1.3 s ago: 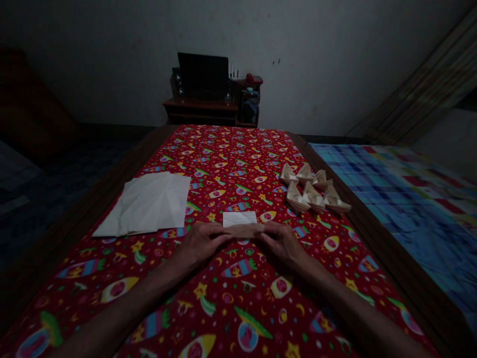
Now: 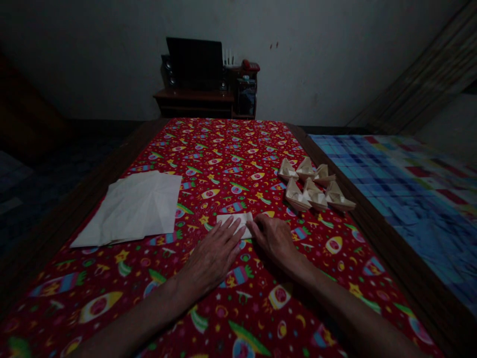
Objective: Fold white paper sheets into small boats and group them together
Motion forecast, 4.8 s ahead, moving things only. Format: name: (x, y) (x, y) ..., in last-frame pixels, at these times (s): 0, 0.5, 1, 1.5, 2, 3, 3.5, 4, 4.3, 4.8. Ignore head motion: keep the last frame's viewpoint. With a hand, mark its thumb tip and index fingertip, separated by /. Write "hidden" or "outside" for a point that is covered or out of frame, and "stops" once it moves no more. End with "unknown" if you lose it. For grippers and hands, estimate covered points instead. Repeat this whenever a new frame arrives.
white paper sheet: (235, 226) (235, 226) (235, 227) (235, 227) (234, 227) (235, 226) (231, 227) (240, 228) (239, 250) (237, 244)
left hand: (239, 249)/(247, 229) (239, 248)/(248, 230) (238, 250)/(244, 229) (225, 259)/(230, 233) (236, 261)/(240, 237) (217, 249)/(227, 238) (217, 251)/(230, 239) (224, 237)/(235, 220) (229, 276)/(232, 276) (232, 266)/(226, 276)
right hand: (252, 222)/(256, 229) (252, 222)/(256, 229) (246, 249)/(239, 235) (257, 260)/(249, 240) (253, 255)/(246, 239) (249, 232)/(252, 218) (247, 232)/(248, 218) (252, 239)/(250, 243) (255, 275)/(251, 274) (254, 263)/(253, 265)

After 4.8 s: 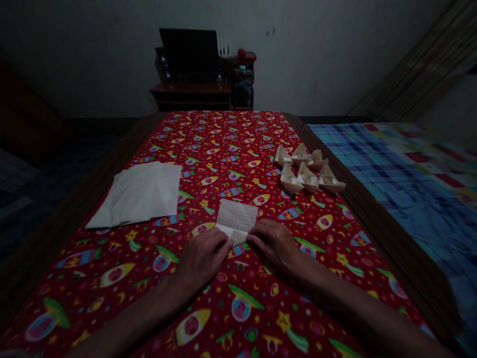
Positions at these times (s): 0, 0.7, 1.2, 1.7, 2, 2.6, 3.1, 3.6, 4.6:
left hand: (231, 241)/(225, 250) (228, 239)/(221, 247) (228, 243)/(218, 250) (227, 243)/(225, 234) (228, 246)/(241, 236) (240, 264)/(244, 240) (227, 264)/(232, 244) (227, 248)/(235, 238) (208, 231)/(226, 218)
right hand: (250, 238)/(250, 241) (255, 243)/(245, 239) (258, 248)/(249, 243) (257, 246)/(248, 240) (256, 245)/(249, 242) (255, 246)/(249, 243) (256, 245)/(249, 242) (251, 211)/(252, 201) (242, 255)/(231, 242)

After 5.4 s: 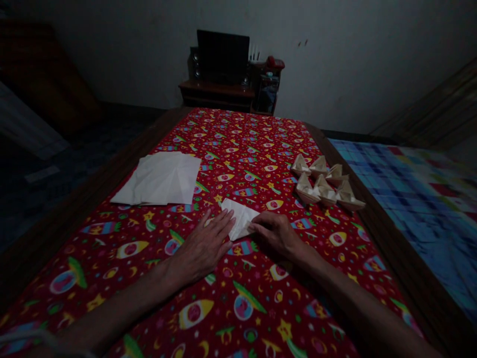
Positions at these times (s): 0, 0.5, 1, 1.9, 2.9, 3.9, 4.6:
left hand: (231, 243)/(238, 223) (231, 243)/(238, 224) (230, 247)/(239, 226) (235, 261)/(243, 235) (226, 233)/(241, 223) (236, 215)/(232, 215) (236, 216)/(233, 215)
right hand: (252, 226)/(251, 229) (246, 221)/(251, 225) (245, 221)/(249, 225) (245, 221)/(250, 226) (251, 249)/(241, 236) (248, 241)/(238, 236) (248, 231)/(246, 222)

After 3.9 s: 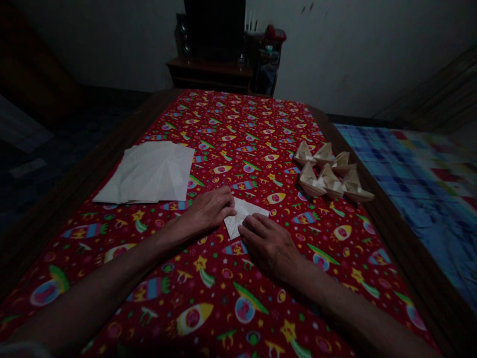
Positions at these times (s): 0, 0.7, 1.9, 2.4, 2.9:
left hand: (235, 211)/(230, 210) (235, 212)/(232, 211) (235, 213)/(235, 213) (217, 241)/(241, 228) (217, 247)/(241, 234)
right hand: (248, 240)/(238, 234) (248, 228)/(246, 219) (246, 218)/(250, 221) stops

